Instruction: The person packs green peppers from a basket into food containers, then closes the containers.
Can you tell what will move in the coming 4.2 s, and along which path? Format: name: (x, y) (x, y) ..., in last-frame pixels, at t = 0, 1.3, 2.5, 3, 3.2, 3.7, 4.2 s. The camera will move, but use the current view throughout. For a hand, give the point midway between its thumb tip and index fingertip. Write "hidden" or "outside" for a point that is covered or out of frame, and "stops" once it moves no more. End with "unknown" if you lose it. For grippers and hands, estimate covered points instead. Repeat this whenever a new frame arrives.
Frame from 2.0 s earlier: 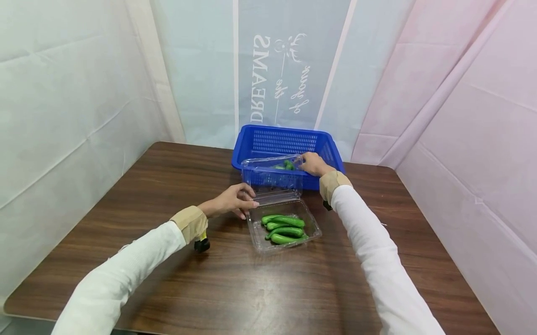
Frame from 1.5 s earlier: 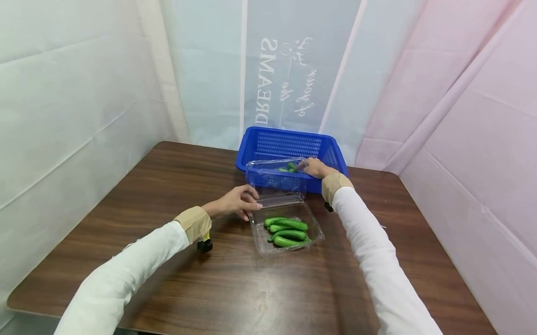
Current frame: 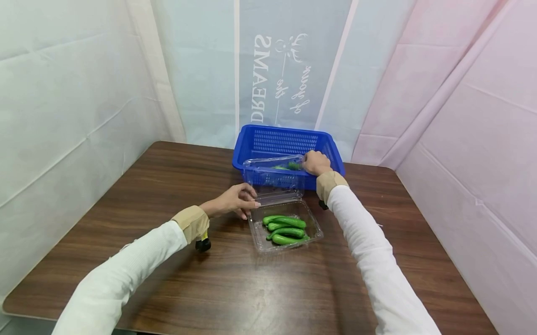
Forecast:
green pepper: (296, 167) (306, 135) (277, 205) (273, 210) stops
right hand: (309, 165) (324, 137) (297, 206) (292, 214) (291, 214) (291, 212) (301, 197)

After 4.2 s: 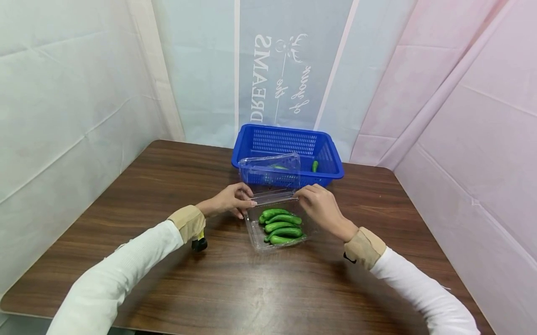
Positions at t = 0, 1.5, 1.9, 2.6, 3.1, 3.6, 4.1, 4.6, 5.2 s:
right hand: (301, 198) (318, 152) (320, 154) (317, 164) (319, 166) (318, 168) (317, 169) (315, 171) (318, 166)

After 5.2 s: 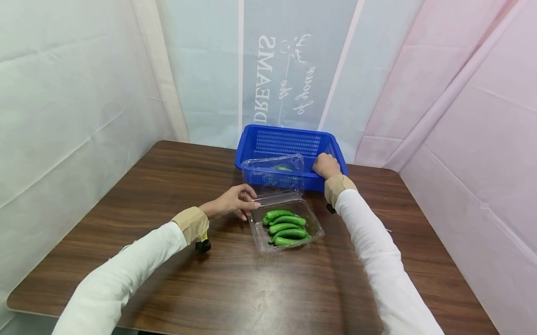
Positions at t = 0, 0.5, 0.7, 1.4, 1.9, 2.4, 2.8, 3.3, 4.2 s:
green pepper: hidden (318, 153) (319, 148) (323, 154) (300, 186) (280, 218) (278, 221) stops
right hand: (322, 167) (326, 154) (330, 149) (337, 161) (319, 193) (302, 215) (298, 219) (296, 222) (296, 209)

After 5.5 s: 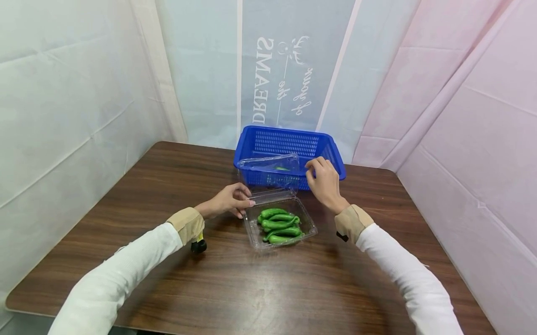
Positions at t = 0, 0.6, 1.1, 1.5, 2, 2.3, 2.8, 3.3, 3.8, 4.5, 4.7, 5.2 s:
curved green pepper: (282, 168) (282, 168) (282, 168) (282, 168) (282, 168) (282, 168) (282, 169) (287, 172) (288, 170) (294, 151) (296, 144) (298, 135)
right hand: (314, 168) (314, 161) (302, 164) (301, 167) (295, 168) (297, 169) (294, 171) (298, 173) (297, 171) (307, 156) (309, 150) (311, 143)

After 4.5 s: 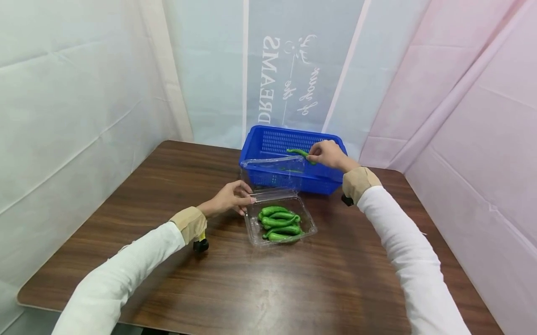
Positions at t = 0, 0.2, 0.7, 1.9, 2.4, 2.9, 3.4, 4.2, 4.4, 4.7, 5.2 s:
curved green pepper: (300, 153) (301, 145) (304, 138) (282, 214) (281, 229) stops
right hand: (313, 157) (315, 152) (316, 146) (295, 216) (295, 230) (294, 231) (295, 221) (307, 195) (310, 188) (316, 173) (313, 160)

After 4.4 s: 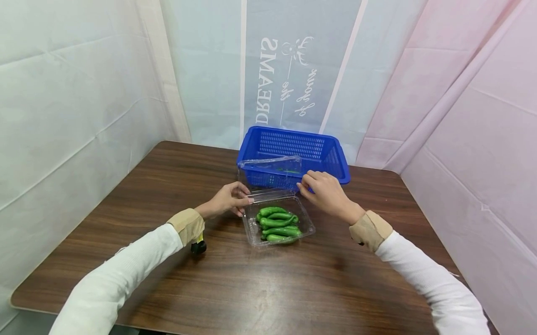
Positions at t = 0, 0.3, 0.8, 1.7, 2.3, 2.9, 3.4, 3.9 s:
right hand: (307, 188) (313, 173) (310, 160) (305, 160) (306, 168) (306, 171) stops

